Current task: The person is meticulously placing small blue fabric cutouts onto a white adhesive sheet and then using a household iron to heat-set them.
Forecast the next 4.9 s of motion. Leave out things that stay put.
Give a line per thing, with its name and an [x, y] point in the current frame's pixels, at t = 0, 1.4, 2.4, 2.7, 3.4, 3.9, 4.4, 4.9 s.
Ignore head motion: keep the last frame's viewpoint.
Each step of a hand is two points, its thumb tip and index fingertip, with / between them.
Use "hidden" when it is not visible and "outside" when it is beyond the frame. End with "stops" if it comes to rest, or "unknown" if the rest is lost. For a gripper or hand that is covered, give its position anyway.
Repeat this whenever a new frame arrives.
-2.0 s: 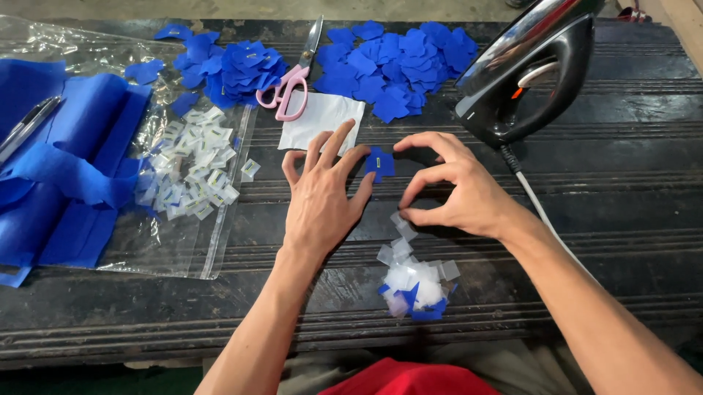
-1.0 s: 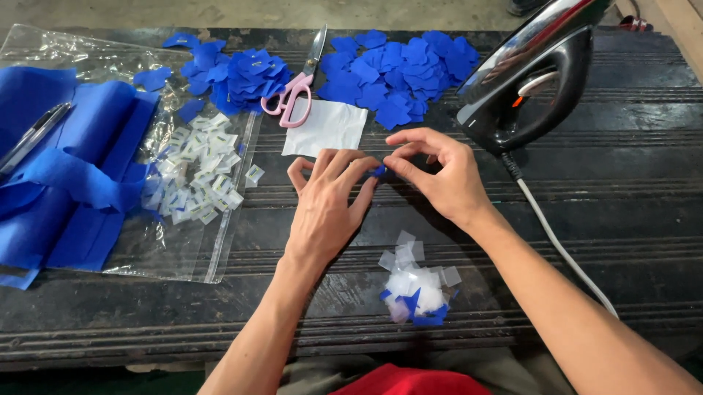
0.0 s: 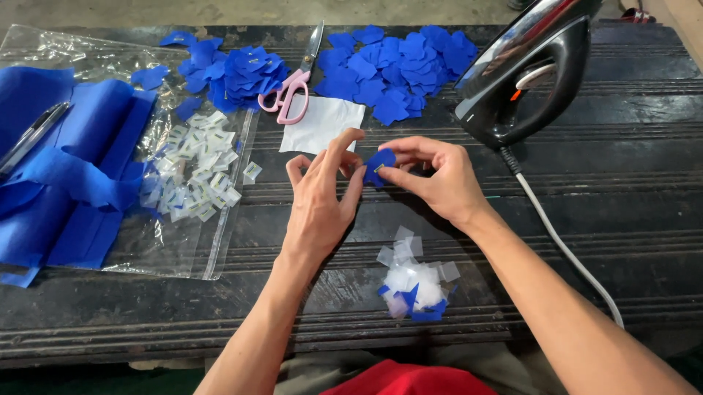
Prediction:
blue fabric cutout: [379, 167] [368, 171] [369, 174] [370, 172] [371, 168] [370, 171] [370, 169] [279, 92]
left hand: [362, 170]/[362, 131] [368, 177]/[348, 133] [366, 178]/[352, 135] [368, 176]/[348, 133] [368, 177]/[364, 162] [363, 175]/[364, 164] [361, 174]/[362, 162] [267, 96]/[269, 89]
right hand: [377, 173]/[380, 148] [375, 175]/[374, 172] [375, 177]/[380, 176] [378, 168]/[381, 174] [375, 165]/[379, 164] [374, 168]/[373, 168] [376, 161]/[375, 164] [381, 155]/[377, 164]

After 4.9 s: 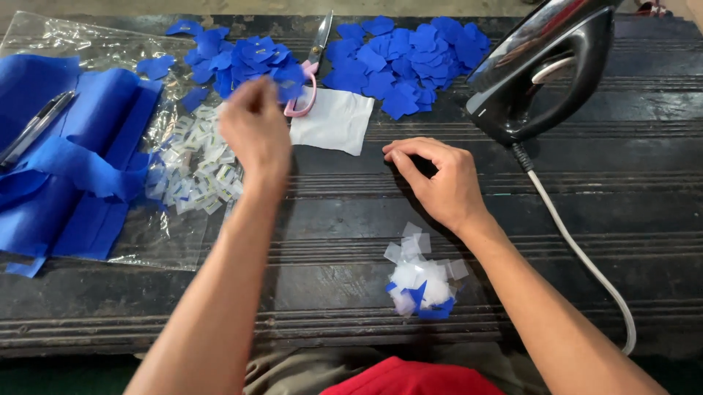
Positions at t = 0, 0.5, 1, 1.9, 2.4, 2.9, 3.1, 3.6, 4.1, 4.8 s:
blue fabric cutout: [287, 82] [239, 62] [236, 62] [236, 62] hidden hidden hidden hidden hidden hidden
blue fabric cutout: hidden hidden hidden [391, 130] [393, 138] [389, 139] [389, 141] [388, 146] [387, 149] [387, 155]
left hand: [274, 87]/[276, 80] [225, 66]/[212, 54] [329, 117]/[332, 105] [353, 159]/[379, 122] [364, 167]/[386, 157] [367, 167]/[387, 160] [365, 170]/[386, 157] [364, 169]/[385, 157] [368, 168]/[386, 162] [257, 157]/[256, 141]
right hand: [391, 149]/[386, 158] [393, 150]/[387, 161] [391, 148]/[386, 156] [390, 154]/[391, 141] [389, 154]/[392, 143] [399, 152]/[394, 145] [395, 154]/[394, 146] [391, 156]/[392, 148] [397, 155]/[395, 148] [403, 152]/[396, 142]

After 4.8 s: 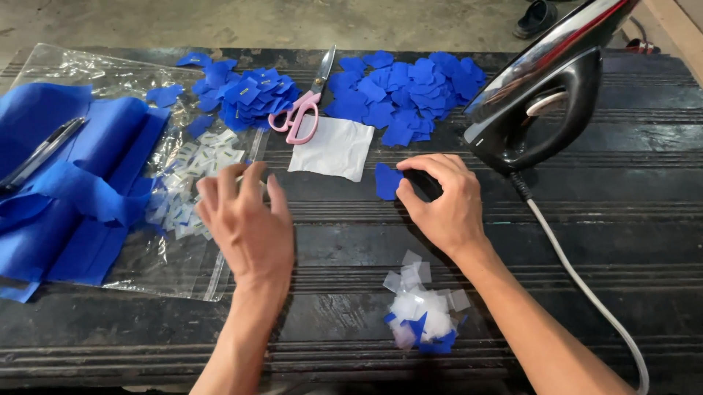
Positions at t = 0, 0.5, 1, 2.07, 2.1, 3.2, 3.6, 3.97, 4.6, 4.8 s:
small transfer label: hidden hidden [271, 190] [392, 177] [391, 177] [390, 170] [401, 169] [391, 180] stops
left hand: [262, 182]/[262, 167] [265, 182]/[258, 184] [273, 188]/[268, 190] [389, 185]/[390, 152] [389, 187]/[391, 152] [383, 175]/[382, 142] [386, 190]/[384, 144] [383, 192]/[381, 151] stops
right hand: [405, 180]/[399, 170] [404, 182]/[398, 171] [405, 182]/[398, 170] [394, 174]/[393, 169] [392, 174]/[393, 171] [390, 182]/[390, 176] [399, 174]/[401, 170] [394, 186]/[392, 180] [388, 189]/[394, 175] [387, 189]/[395, 174]

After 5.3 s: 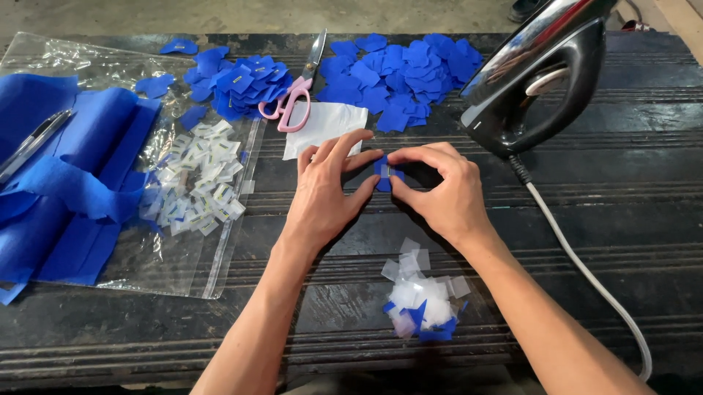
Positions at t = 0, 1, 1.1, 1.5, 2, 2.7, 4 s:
left hand: [376, 179]/[376, 144] [376, 180]/[377, 147] [376, 179]/[376, 146] [376, 181]/[376, 147] [375, 180]/[375, 145] [375, 181]/[375, 146] [365, 175]/[350, 157]

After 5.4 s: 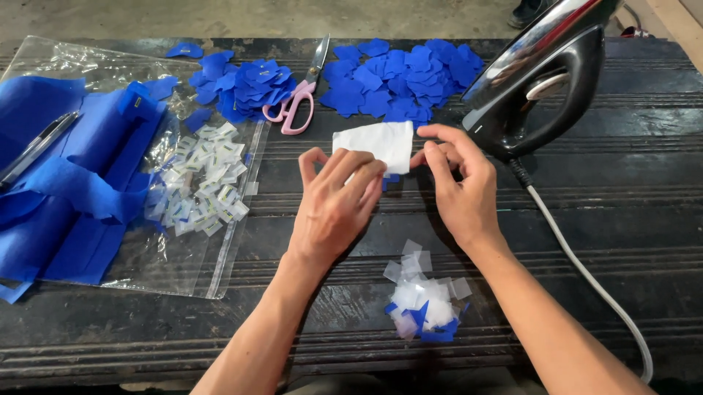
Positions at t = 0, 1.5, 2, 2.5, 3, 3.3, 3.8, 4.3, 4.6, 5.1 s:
black clothes iron: [534, 83] [534, 83] [534, 83] [534, 83] [534, 83] [540, 78] [504, 98] [508, 158] [496, 174] [483, 174]
white square sheet: [373, 148] [382, 170] stops
left hand: [379, 172]/[385, 170] [362, 170]/[363, 157] [387, 184]/[377, 160] [387, 186]/[377, 160] [391, 183]/[378, 161] [398, 193]/[378, 161] [399, 195]/[379, 163] stops
right hand: [429, 144]/[416, 134] [405, 175]/[410, 164] [406, 175]/[410, 164] [460, 142]/[445, 134] [543, 115]/[588, 124] [567, 91]/[576, 92] [532, 69]/[542, 68] [485, 121]/[514, 113] [470, 159]/[496, 140] [454, 161]/[475, 138]

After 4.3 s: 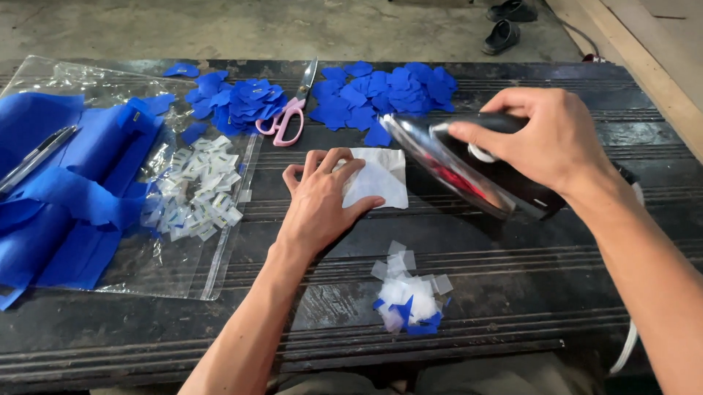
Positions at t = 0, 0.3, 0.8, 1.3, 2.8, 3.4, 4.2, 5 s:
black clothes iron: [478, 162] [468, 178] [458, 178] [456, 182] [456, 179] [479, 150] [513, 90] [517, 91]
right hand: [455, 129]/[481, 124] [445, 163]/[467, 148] [431, 166]/[449, 146] [431, 175]/[447, 153] [434, 170]/[453, 148] [468, 126]/[478, 121] [551, 75]/[551, 89] [543, 98]/[567, 111]

